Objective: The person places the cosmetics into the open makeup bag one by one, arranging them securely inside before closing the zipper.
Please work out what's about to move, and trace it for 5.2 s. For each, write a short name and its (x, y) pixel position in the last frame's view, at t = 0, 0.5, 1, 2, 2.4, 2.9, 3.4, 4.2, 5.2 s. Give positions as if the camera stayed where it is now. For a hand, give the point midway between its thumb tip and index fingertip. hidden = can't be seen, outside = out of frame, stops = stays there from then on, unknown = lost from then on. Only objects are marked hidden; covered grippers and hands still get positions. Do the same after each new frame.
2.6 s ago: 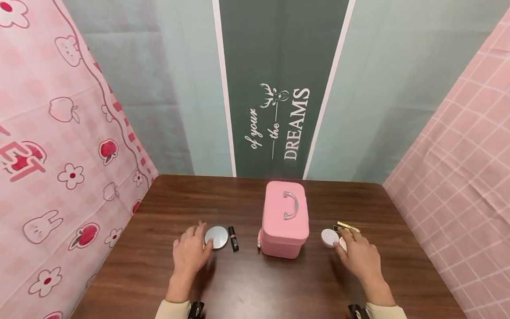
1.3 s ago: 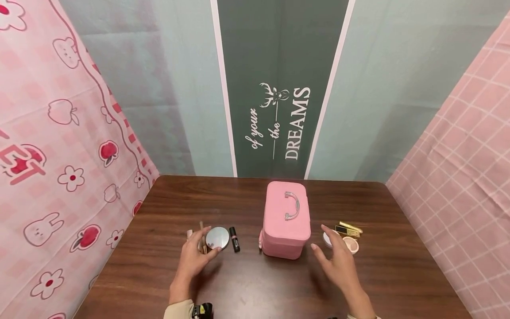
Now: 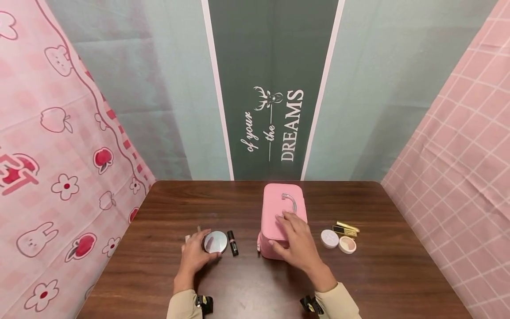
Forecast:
round silver compact mirror: (215, 242) (215, 242) (216, 240) (219, 238) (222, 235) (227, 235) (233, 231) (238, 230) (244, 227)
left hand: (218, 245) (219, 246) (220, 244) (224, 241) (227, 238) (233, 238) (238, 235) (245, 234) (252, 230)
right hand: (279, 233) (277, 235) (276, 234) (280, 231) (281, 226) (289, 223) (295, 220) (313, 215) (328, 217)

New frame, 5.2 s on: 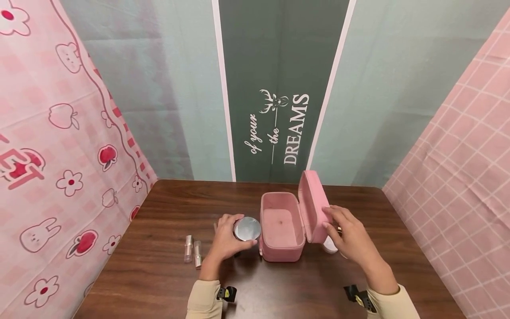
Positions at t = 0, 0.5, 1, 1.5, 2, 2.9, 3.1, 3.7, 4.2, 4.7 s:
round silver compact mirror: (247, 229) (249, 224) (254, 219) (260, 214) (265, 213) (277, 210) (277, 209) (280, 207) stops
left hand: (254, 232) (256, 227) (260, 222) (266, 217) (270, 216) (282, 212) (283, 211) (285, 210) stops
right hand: (331, 220) (333, 223) (337, 223) (339, 225) (341, 227) (344, 230) stops

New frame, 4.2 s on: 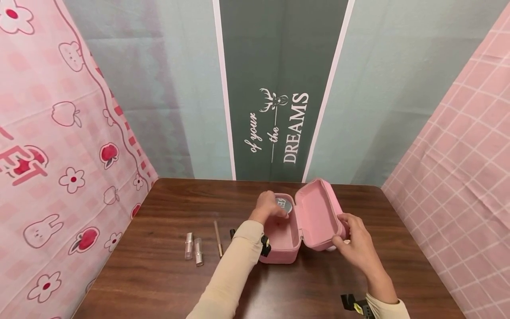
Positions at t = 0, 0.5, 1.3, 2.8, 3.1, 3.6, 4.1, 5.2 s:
round silver compact mirror: (282, 206) (282, 207) (279, 220) stops
left hand: (288, 210) (288, 210) (289, 218) (279, 222) (272, 222) (261, 227) (250, 234) (241, 237)

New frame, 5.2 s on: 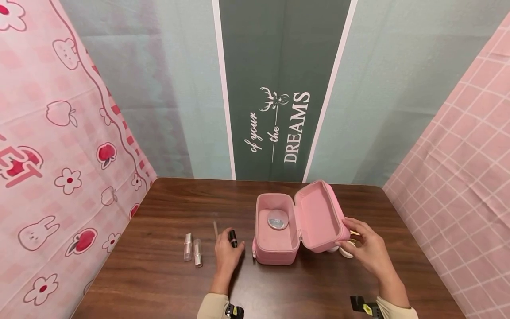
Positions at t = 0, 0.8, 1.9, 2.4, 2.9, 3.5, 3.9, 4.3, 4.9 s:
black lipstick: (233, 238) (235, 237) (238, 230) (244, 220) (253, 210) (259, 201) (260, 201) (268, 220) (268, 232)
left hand: (241, 238) (239, 241) (241, 232) (247, 221) (256, 211) (263, 203) (264, 202) (264, 203) (271, 207)

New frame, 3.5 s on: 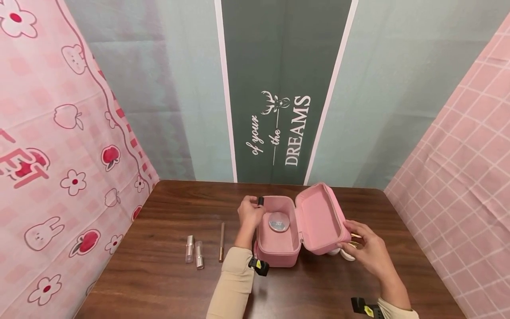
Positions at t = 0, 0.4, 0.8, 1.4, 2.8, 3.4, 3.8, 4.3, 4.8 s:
black lipstick: (260, 203) (261, 203) (269, 222) (270, 234) stops
left hand: (265, 205) (265, 204) (265, 205) (272, 209) (253, 232) (238, 236) (232, 236) (228, 237) (226, 238)

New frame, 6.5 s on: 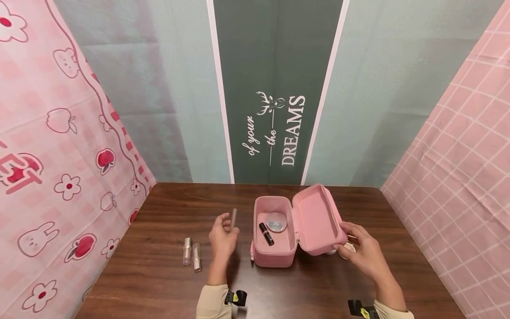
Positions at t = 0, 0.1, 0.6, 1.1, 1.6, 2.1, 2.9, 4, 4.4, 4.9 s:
slim rose-gold makeup pencil: (233, 222) (235, 220) (245, 213) (252, 210) (258, 209) (260, 209) (281, 228) stops
left hand: (236, 224) (238, 223) (248, 218) (255, 213) (264, 210) (266, 209) (270, 212) (254, 230) (244, 235) (230, 239)

